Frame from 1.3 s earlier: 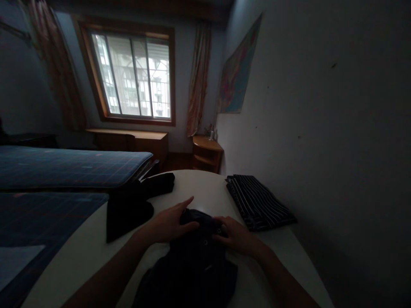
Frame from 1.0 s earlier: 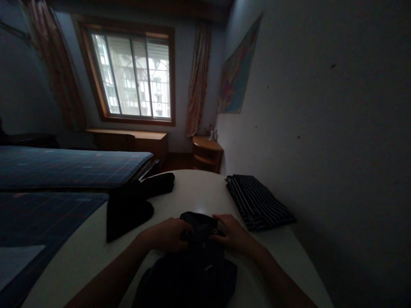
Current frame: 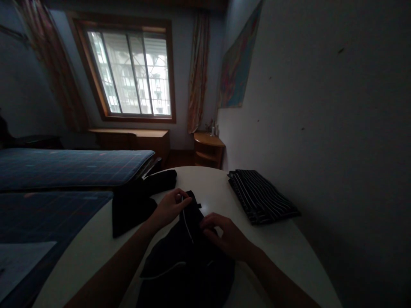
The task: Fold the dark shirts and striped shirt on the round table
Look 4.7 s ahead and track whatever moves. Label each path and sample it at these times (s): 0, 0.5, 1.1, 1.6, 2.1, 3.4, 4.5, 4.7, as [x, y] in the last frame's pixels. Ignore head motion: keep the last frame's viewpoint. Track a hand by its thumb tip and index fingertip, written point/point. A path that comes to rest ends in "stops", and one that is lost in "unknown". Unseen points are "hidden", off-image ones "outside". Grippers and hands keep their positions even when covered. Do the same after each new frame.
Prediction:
navy polo shirt with white trim: [190, 261] [190, 257] [189, 257] [188, 253] [189, 251] [199, 221] [202, 214] [201, 215]
left hand: [191, 198]/[187, 199] [191, 194]/[183, 193] [190, 226]/[184, 190] [174, 198]/[177, 195] [175, 227]/[179, 213] [160, 189]/[162, 184] [177, 205]/[174, 194] [176, 210]/[177, 194]
right hand: [205, 231]/[203, 230] [212, 227]/[207, 222] [218, 224]/[217, 198] [230, 204]/[229, 194] [218, 248]/[209, 228] [238, 205]/[230, 201] [233, 203]/[230, 191] [225, 221]/[220, 200]

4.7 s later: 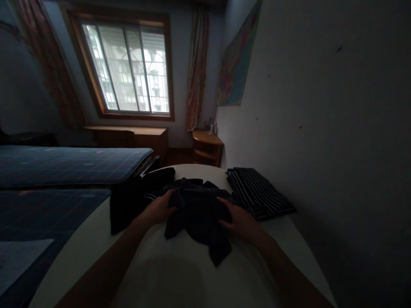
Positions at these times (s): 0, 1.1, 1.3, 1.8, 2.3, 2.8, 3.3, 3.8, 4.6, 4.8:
navy polo shirt with white trim: [200, 212] [187, 201] [195, 205] [197, 215] [194, 239] [199, 247] [197, 251] [196, 258] [197, 261] [197, 264]
left hand: [174, 207]/[176, 191] [140, 176]/[147, 176] [152, 177]/[157, 181] [170, 217]/[173, 208] [179, 228]/[187, 209] [183, 259]/[190, 254] [179, 228]/[188, 212] [183, 212]/[186, 196] [185, 226]/[190, 224] [188, 238]/[194, 238]
right hand: [223, 217]/[218, 197] [233, 202]/[229, 201] [245, 195]/[243, 199] [215, 229]/[212, 222] [209, 295]/[201, 280] [220, 252]/[212, 250] [212, 232]/[201, 216] [211, 238]/[210, 237] [215, 216]/[207, 205] [217, 223]/[204, 212]

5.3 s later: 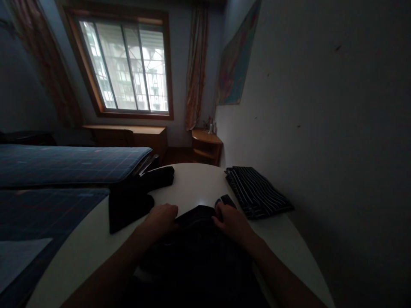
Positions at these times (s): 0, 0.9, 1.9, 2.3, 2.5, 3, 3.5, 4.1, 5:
navy polo shirt with white trim: [196, 260] [196, 251] [192, 251] [183, 255] [181, 253] [191, 254] [194, 247] [198, 236] [194, 267]
left hand: [175, 227]/[176, 218] [170, 215]/[174, 205] [163, 213]/[160, 198] [146, 207]/[151, 201] [152, 212]/[153, 200] [129, 249]/[139, 228] [132, 206]/[135, 203] [145, 256]/[153, 255] [134, 296]/outside
right hand: [215, 219]/[213, 213] [225, 213]/[223, 199] [223, 207]/[219, 199] [194, 232]/[200, 212] [195, 214]/[199, 201] [236, 243]/[244, 241] [261, 249]/[259, 250] [254, 274]/[250, 273] unknown

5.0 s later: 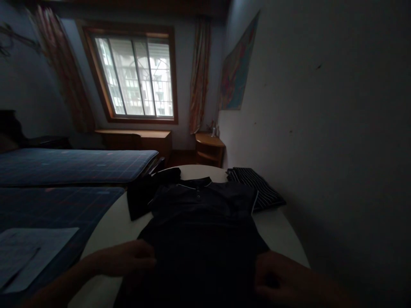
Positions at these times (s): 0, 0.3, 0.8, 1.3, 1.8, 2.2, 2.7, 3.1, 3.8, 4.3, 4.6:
navy polo shirt with white trim: [200, 244] [202, 243] [201, 243] [199, 242] [196, 239] [197, 237] [196, 234] [193, 228] [191, 234] [194, 233] [197, 230]
left hand: [157, 259]/[150, 270] [166, 282]/[186, 246] [176, 248]/[184, 238] [172, 247]/[170, 242] [168, 193]/[171, 187] [162, 188]/[163, 190] [194, 205]/[196, 192] [235, 276]/[251, 263] [183, 284]/[177, 285] [204, 202]/[208, 198] [202, 190]/[202, 187]

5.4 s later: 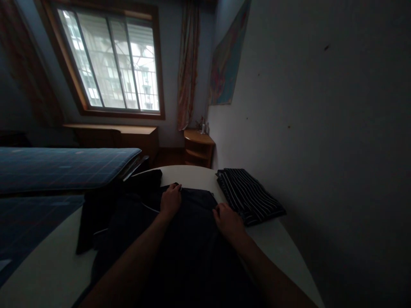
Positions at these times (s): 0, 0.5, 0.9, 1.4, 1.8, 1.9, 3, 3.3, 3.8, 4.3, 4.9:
left hand: [179, 191]/[182, 186] [191, 197]/[193, 194] [195, 200]/[191, 196] [196, 200]/[197, 192] [195, 192]/[198, 188] [194, 190]/[198, 187] [190, 194]/[196, 186] [194, 199]/[196, 186] [197, 203]/[201, 194] [185, 197]/[189, 194] [186, 201]/[189, 196]
right hand: [215, 209]/[216, 213] [216, 210]/[213, 208] [221, 205]/[217, 196] [217, 210]/[215, 196] [213, 205]/[215, 193] [211, 209]/[210, 196] [227, 228]/[221, 226] [232, 226]/[228, 226] [220, 229]/[220, 229] [203, 238]/[198, 221] [212, 222]/[207, 217]

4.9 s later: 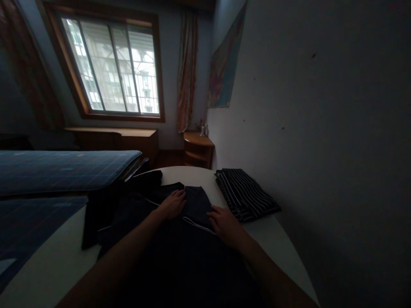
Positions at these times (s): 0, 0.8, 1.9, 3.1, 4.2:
navy polo shirt with white trim: [173, 251] [173, 245] [176, 243] [173, 254] [166, 247]
left hand: [186, 200]/[188, 195] [183, 186]/[186, 181] [206, 188]/[204, 183] [174, 203]/[176, 198] [149, 201]/[155, 197]
right hand: [210, 219]/[205, 214] [218, 214]/[213, 207] [218, 216]/[213, 215] [219, 212]/[210, 204] [180, 208]/[184, 198]

